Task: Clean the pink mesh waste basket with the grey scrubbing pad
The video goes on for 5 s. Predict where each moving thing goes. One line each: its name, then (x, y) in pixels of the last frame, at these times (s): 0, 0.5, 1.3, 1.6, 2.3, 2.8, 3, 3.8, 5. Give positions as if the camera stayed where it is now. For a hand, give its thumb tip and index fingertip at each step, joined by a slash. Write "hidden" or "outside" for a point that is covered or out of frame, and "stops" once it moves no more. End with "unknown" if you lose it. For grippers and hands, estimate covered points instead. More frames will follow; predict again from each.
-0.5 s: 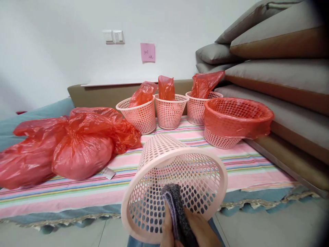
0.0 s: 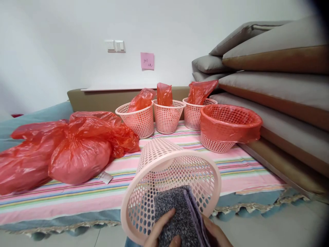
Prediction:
pink mesh waste basket: (170, 187) (170, 187) (170, 187) (173, 185) (180, 176) (182, 176) (183, 179) (183, 176) (186, 176)
grey scrubbing pad: hidden hidden (203, 212) (164, 167) (169, 169) (168, 170) (168, 173) (180, 201) (167, 174)

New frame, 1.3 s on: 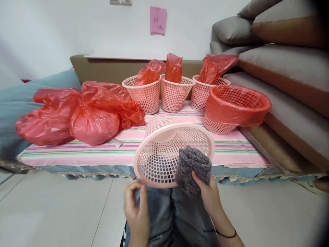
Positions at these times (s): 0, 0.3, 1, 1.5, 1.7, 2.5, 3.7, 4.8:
pink mesh waste basket: (172, 151) (173, 150) (178, 146) (181, 147) stops
grey scrubbing pad: (193, 170) (166, 138) (169, 141) (168, 142) (168, 144) (176, 162) (167, 145) (167, 144)
left hand: (145, 183)/(145, 182) (149, 167)/(137, 161) (155, 165)/(150, 159) (156, 164)/(152, 160) (157, 166)/(153, 160) (154, 167)/(155, 162) (157, 166)/(155, 161) (158, 165)/(155, 161)
right hand: (193, 170)/(191, 163) (169, 141)/(163, 131) (163, 143)/(158, 136) (166, 147)/(161, 139) (168, 148)/(161, 141) (187, 171)/(174, 154) (163, 148)/(161, 139) (164, 147)/(161, 139)

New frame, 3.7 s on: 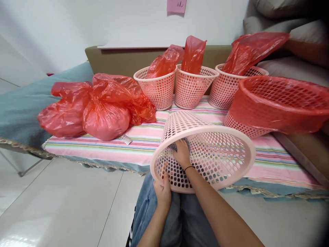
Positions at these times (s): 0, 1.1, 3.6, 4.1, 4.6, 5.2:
pink mesh waste basket: (199, 152) (198, 152) (195, 152) (186, 156) (182, 157) (187, 155)
grey scrubbing pad: (178, 146) (179, 145) (192, 185) (179, 188) (179, 188) (179, 203)
right hand: (174, 149)/(172, 139) (175, 148)/(172, 138) (186, 202)/(170, 182) (178, 202)/(170, 178) (177, 204)/(169, 179) (186, 222)/(169, 194)

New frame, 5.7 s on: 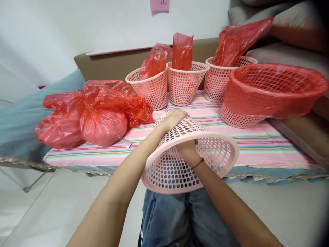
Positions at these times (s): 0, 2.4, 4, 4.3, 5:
grey scrubbing pad: (191, 143) hidden (181, 182) (174, 175) (173, 148)

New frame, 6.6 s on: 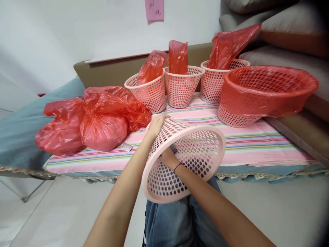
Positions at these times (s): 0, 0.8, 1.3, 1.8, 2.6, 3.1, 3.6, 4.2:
pink mesh waste basket: (181, 158) (175, 167) (180, 163) (186, 158) (190, 167) (191, 165) (193, 163) (188, 166)
grey scrubbing pad: (170, 150) (181, 199) (201, 179) (197, 171) (193, 184) (209, 167) (176, 207) (198, 193)
left hand: (163, 118)/(170, 118) (160, 127)/(159, 122) unknown
right hand: (158, 152)/(153, 143) (193, 218)/(171, 196) (212, 191)/(197, 172) (201, 185)/(186, 169) (193, 192)/(181, 178) (211, 183)/(198, 165) (185, 213)/(170, 192) (204, 206)/(186, 194)

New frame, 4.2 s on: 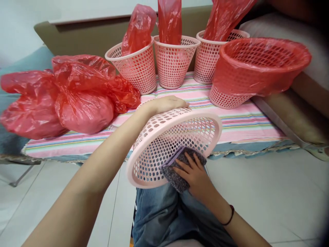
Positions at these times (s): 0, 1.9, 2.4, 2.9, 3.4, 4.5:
pink mesh waste basket: (172, 144) (176, 142) (172, 143) (165, 150) (165, 150) (190, 140)
grey scrubbing pad: (181, 168) (159, 149) (178, 203) (190, 181) (187, 186) (178, 128)
left hand: (186, 105)/(190, 113) (193, 102)/(188, 110) (191, 94)/(182, 108) (178, 95)/(177, 113) (180, 102)/(179, 107) (164, 98)/(163, 111)
right hand: (186, 178)/(171, 170) (161, 156)/(147, 148) (190, 208)/(170, 194) (196, 185)/(188, 173) (194, 188)/(189, 175) (176, 132)/(170, 130)

